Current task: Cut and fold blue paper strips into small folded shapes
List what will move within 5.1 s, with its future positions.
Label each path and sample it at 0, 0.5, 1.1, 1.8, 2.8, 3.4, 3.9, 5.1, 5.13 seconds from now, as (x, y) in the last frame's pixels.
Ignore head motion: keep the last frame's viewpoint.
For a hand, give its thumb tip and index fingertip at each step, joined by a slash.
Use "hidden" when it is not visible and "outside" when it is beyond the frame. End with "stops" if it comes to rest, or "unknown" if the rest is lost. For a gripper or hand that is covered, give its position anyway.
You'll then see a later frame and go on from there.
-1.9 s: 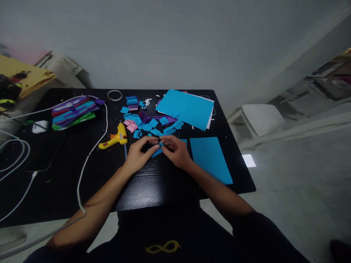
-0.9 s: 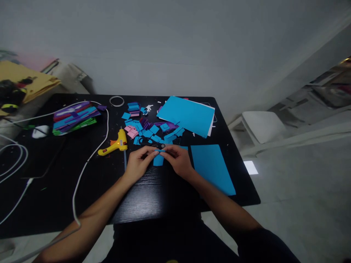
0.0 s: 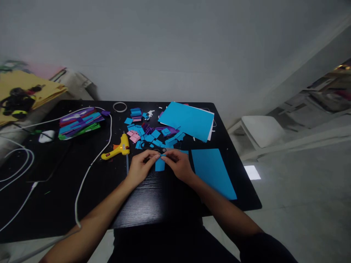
blue paper strip: (160, 164) (160, 165) (160, 166) (159, 163) (159, 166) (160, 164) (158, 171) (157, 166) (157, 167)

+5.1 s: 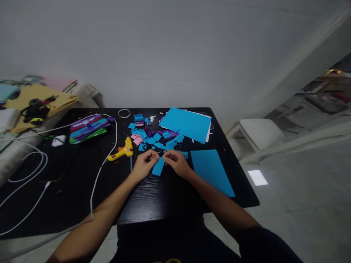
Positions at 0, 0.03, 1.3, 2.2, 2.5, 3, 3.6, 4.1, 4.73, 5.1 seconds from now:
blue paper strip: (159, 167) (159, 167) (162, 158) (160, 155) (158, 154) (163, 157) (162, 156) (173, 148) (176, 148) (176, 147)
black-handled scissors: (157, 150) (157, 150) hidden hidden hidden hidden hidden (157, 152) (153, 148) (151, 156)
left hand: (159, 156)/(158, 160) (159, 156)/(158, 160) (161, 157)/(157, 158) (162, 157)/(155, 162) (162, 158)/(158, 158) (158, 158)/(160, 156) (163, 160)/(160, 162) (153, 156)/(153, 152) (149, 160)/(145, 158) (150, 170)/(141, 169)
right hand: (163, 159)/(163, 159) (163, 159)/(162, 158) (161, 160)/(162, 153) (162, 159)/(163, 153) (164, 157)/(165, 156) (163, 155)/(163, 157) (163, 156)/(165, 155) (171, 146)/(171, 146) (173, 144)/(175, 145) (174, 144)/(175, 144)

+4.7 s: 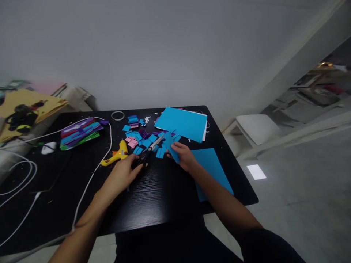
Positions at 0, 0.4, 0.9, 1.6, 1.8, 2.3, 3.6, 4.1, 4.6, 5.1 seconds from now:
blue paper strip: (172, 148) (172, 148) (168, 149) (167, 155) (167, 155) (166, 155) (168, 156) (163, 150) (171, 141) (165, 144)
black-handled scissors: (149, 150) (147, 158) (149, 160) (152, 163) (152, 163) (152, 163) (148, 149) (145, 146) (154, 154) (156, 157)
left hand: (145, 163)/(141, 161) (146, 174)/(137, 172) (145, 173)/(136, 177) (145, 175)/(140, 176) (145, 175)/(140, 177) (146, 174)/(140, 178) (152, 161)/(141, 169) (148, 161)/(140, 166) (152, 165)/(143, 168) (153, 167)/(145, 170)
right hand: (169, 145)/(171, 146) (170, 145)/(171, 144) (168, 148)/(168, 147) (166, 153)/(166, 150) (165, 153)/(166, 150) (166, 151)/(165, 150) (165, 152)/(167, 150) (168, 150)/(169, 143) (174, 144)/(176, 140) (169, 148)/(170, 144)

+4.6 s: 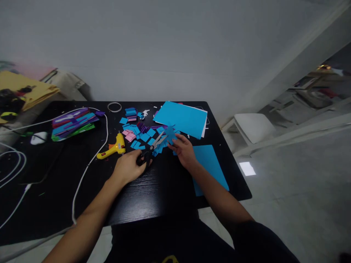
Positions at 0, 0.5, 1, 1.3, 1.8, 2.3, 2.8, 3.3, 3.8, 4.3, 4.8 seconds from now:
blue paper strip: (170, 136) (163, 139) (162, 141) (162, 140) (161, 142) (164, 145) (160, 152) (160, 152) (159, 153) (156, 157) (155, 159)
left hand: (150, 160)/(140, 162) (150, 162)/(143, 164) (150, 163)/(141, 166) (149, 164)/(141, 167) (150, 163)/(141, 169) (148, 155)/(143, 154) (159, 159)/(155, 162) (161, 161)/(157, 167) (160, 160)/(156, 166) (158, 160)/(154, 165) (155, 157)/(153, 162)
right hand: (173, 139)/(175, 135) (168, 143)/(169, 139) (168, 144)/(168, 140) (168, 144)/(168, 140) (168, 143)/(169, 140) (164, 147)/(166, 143) (158, 153)/(160, 151) (158, 155)/(159, 152) (158, 154)/(159, 152) (157, 156)/(158, 152) (156, 157)/(157, 155)

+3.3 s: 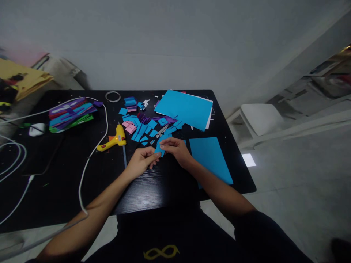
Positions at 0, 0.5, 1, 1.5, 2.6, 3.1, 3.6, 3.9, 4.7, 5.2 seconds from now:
blue paper strip: (162, 145) (160, 145) (157, 150) (157, 151) (156, 153) (156, 153) (155, 152) (157, 147) (156, 149) (157, 151)
left hand: (162, 154)/(158, 160) (161, 153)/(158, 158) (160, 153)/(156, 158) (156, 150)/(154, 154) (156, 150)/(155, 154) (156, 150)/(155, 153) (155, 149)/(154, 151) (155, 149)/(153, 149) (156, 150)/(155, 148) (153, 150)/(155, 148)
right hand: (159, 147)/(160, 144) (160, 146)/(160, 144) (158, 148)/(160, 144) (157, 150)/(158, 148) (156, 151)/(158, 146) (156, 151)/(158, 147) (154, 156)/(158, 147) (155, 151)/(160, 145) (156, 151)/(159, 148) (161, 146)/(160, 147)

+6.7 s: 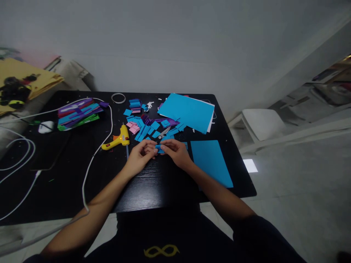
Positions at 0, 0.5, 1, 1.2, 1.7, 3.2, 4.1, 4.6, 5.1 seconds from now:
yellow hot glue gun: (121, 138) (121, 138) (121, 138) (121, 138) (121, 138) (126, 142) (130, 144) stops
left hand: (159, 150)/(157, 145) (158, 151)/(157, 146) (156, 148)/(154, 144) (157, 149)/(157, 148) (156, 150)/(157, 143) (129, 146)/(128, 146) (134, 148)/(128, 153) (135, 150)/(131, 152) (137, 151)/(130, 155)
right hand: (160, 148)/(160, 144) (160, 148)/(160, 145) (160, 149)/(164, 147) (159, 150)/(160, 148) (157, 155)/(158, 146) (159, 145)/(160, 141) (158, 146)/(158, 142) stops

